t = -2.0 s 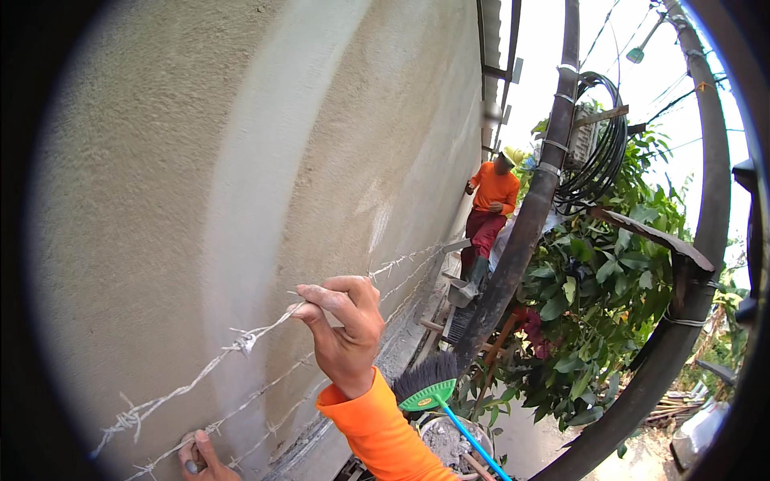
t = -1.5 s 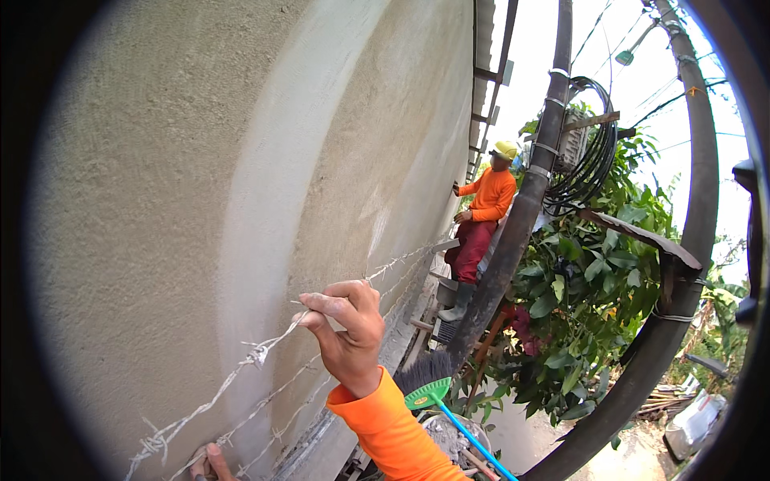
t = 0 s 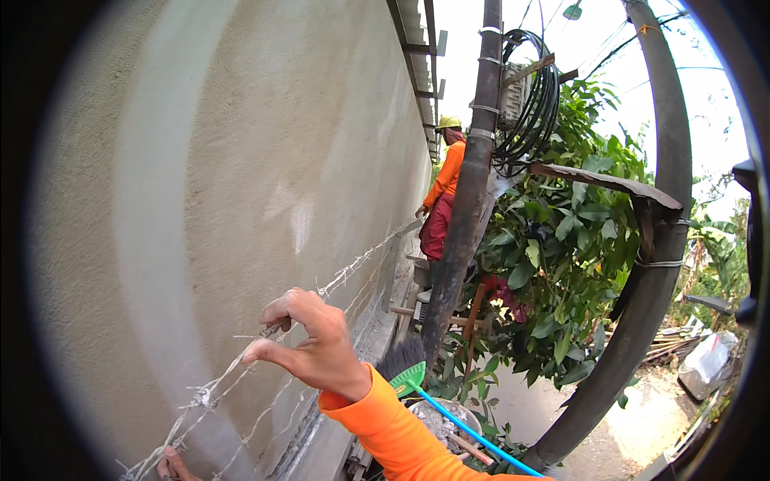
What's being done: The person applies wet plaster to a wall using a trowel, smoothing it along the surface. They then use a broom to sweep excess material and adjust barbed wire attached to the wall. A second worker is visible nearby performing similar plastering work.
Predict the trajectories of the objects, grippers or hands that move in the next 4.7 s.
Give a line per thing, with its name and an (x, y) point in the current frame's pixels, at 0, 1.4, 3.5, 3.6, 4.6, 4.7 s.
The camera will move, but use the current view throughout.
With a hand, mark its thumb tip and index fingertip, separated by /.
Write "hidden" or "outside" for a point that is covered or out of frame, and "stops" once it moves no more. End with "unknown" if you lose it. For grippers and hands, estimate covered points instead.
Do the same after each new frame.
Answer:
metal chisel: hidden (189, 462) (185, 457) (186, 458) outside outside
left hand: (168, 448)/(169, 451) (190, 440)/(190, 439) (185, 434)/(188, 431) (187, 435)/(192, 434) (151, 449)/(165, 457) (150, 451)/(163, 455)
right hand: (246, 355)/(270, 325) (304, 353)/(314, 335) unknown

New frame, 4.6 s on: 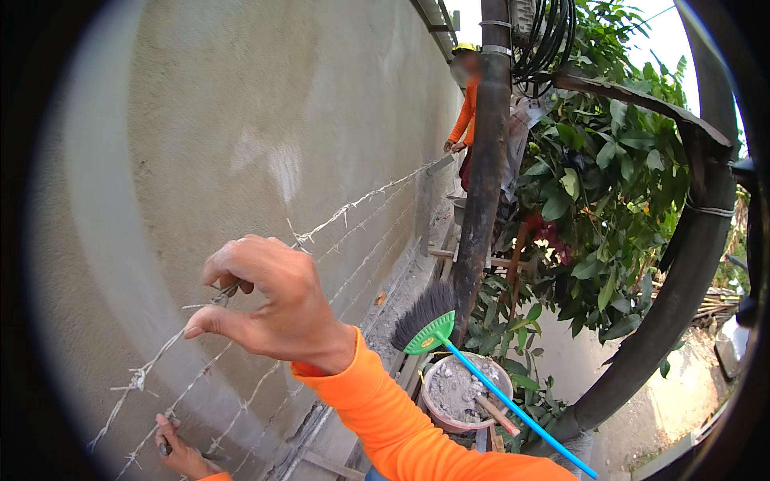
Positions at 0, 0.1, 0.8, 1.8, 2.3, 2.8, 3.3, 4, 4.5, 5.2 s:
metal chisel: (168, 450) (167, 449) hidden (202, 461) (209, 464) (218, 468) (210, 465) stops
left hand: (156, 418)/(171, 425) (156, 420)/(170, 424) (144, 414)/(145, 410) (176, 431)/(181, 427) (228, 466)/(178, 445) (187, 438)/(173, 427) (181, 438)/(180, 424) (183, 432)/(186, 424) (181, 431)/(181, 419) (170, 426)/(168, 413)
right hand: (193, 330)/(222, 286) (214, 352)/(235, 300) (252, 391)/(258, 343) (240, 354)/(274, 325) (246, 354)/(279, 338) (231, 361)/(248, 337) (222, 365)/(232, 335) (217, 344)/(224, 324) (227, 281)/(249, 195) outside/(178, 476)

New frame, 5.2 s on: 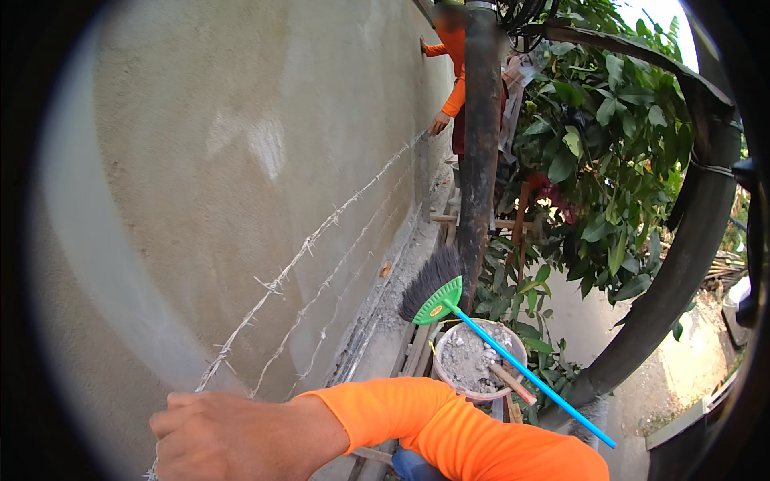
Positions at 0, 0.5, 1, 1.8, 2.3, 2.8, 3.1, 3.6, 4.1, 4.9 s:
metal chisel: (225, 461) (226, 461) (215, 461) (197, 460) (189, 457) (187, 455) (190, 456) (187, 454) (215, 454) (218, 457)
left hand: (178, 429)/(177, 416) (176, 433)/(177, 431) (183, 434)/(181, 424) (190, 443)/(194, 421) (190, 443)/(188, 424) (190, 439)/(188, 423) (188, 438)/(186, 423) (189, 432)/(188, 418) (186, 422)/(183, 415) (180, 426)/(180, 417)

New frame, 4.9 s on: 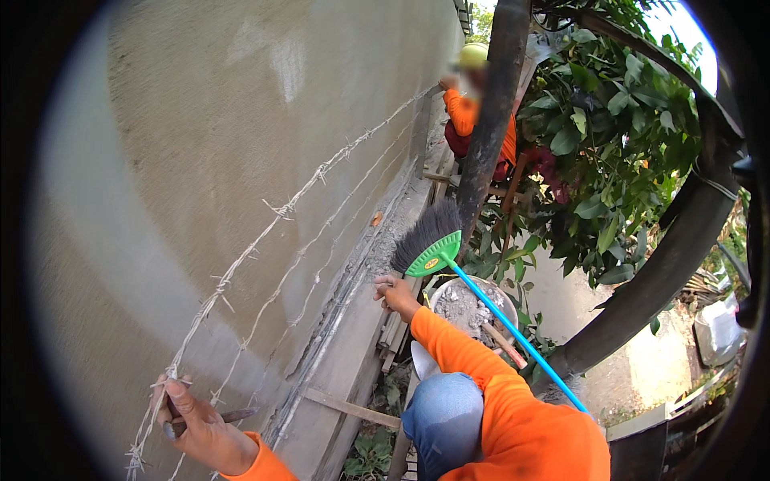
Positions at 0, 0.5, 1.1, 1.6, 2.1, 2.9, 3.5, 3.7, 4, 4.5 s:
metal chisel: (209, 421) (203, 421) (199, 417) (203, 416) (201, 416) (220, 409) (206, 414) stops
left hand: (165, 386)/(164, 375) (173, 387)/(172, 380) (170, 383)/(173, 377) (159, 380)/(159, 371) (160, 381)/(160, 373) (162, 370)/(164, 365) (160, 374)/(164, 369) (163, 381)/(162, 370) stops
right hand: (380, 290)/(377, 282) (357, 359)/(377, 356) (353, 432)/(346, 417) (350, 433)/(342, 417) (350, 435)/(341, 418) (345, 435)/(335, 419) (350, 439)/(341, 424) (354, 439)/(346, 425) (355, 440)/(346, 425) (357, 438)/(352, 428)

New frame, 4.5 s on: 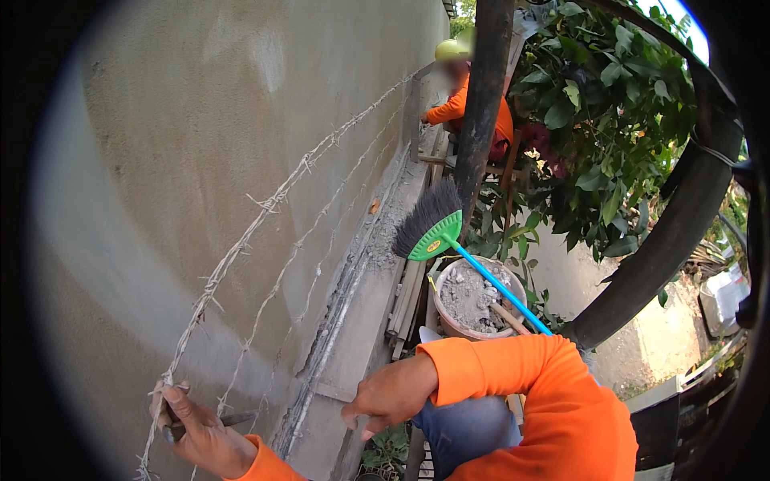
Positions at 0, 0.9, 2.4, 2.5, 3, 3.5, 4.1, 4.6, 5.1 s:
metal chisel: (208, 424) (241, 427) (330, 430) (343, 448) (320, 438) (310, 436) (339, 415) (338, 415) (323, 434)
left hand: (165, 392)/(166, 385) (156, 398)/(165, 401) (326, 416)/(327, 415) (305, 423)/(309, 421) (278, 426)/(277, 425) (270, 424)/(270, 422) (288, 406)/(288, 412) (290, 408)/(294, 414) (280, 422)/(280, 423)
right hand: (371, 433)/(365, 423) (324, 299)/(330, 300) (347, 283)/(344, 280) (347, 285)/(343, 282) (342, 287)/(343, 281) (338, 283)/(340, 278) (350, 272)/(349, 270) (351, 273)/(349, 273) (337, 291)/(341, 283)

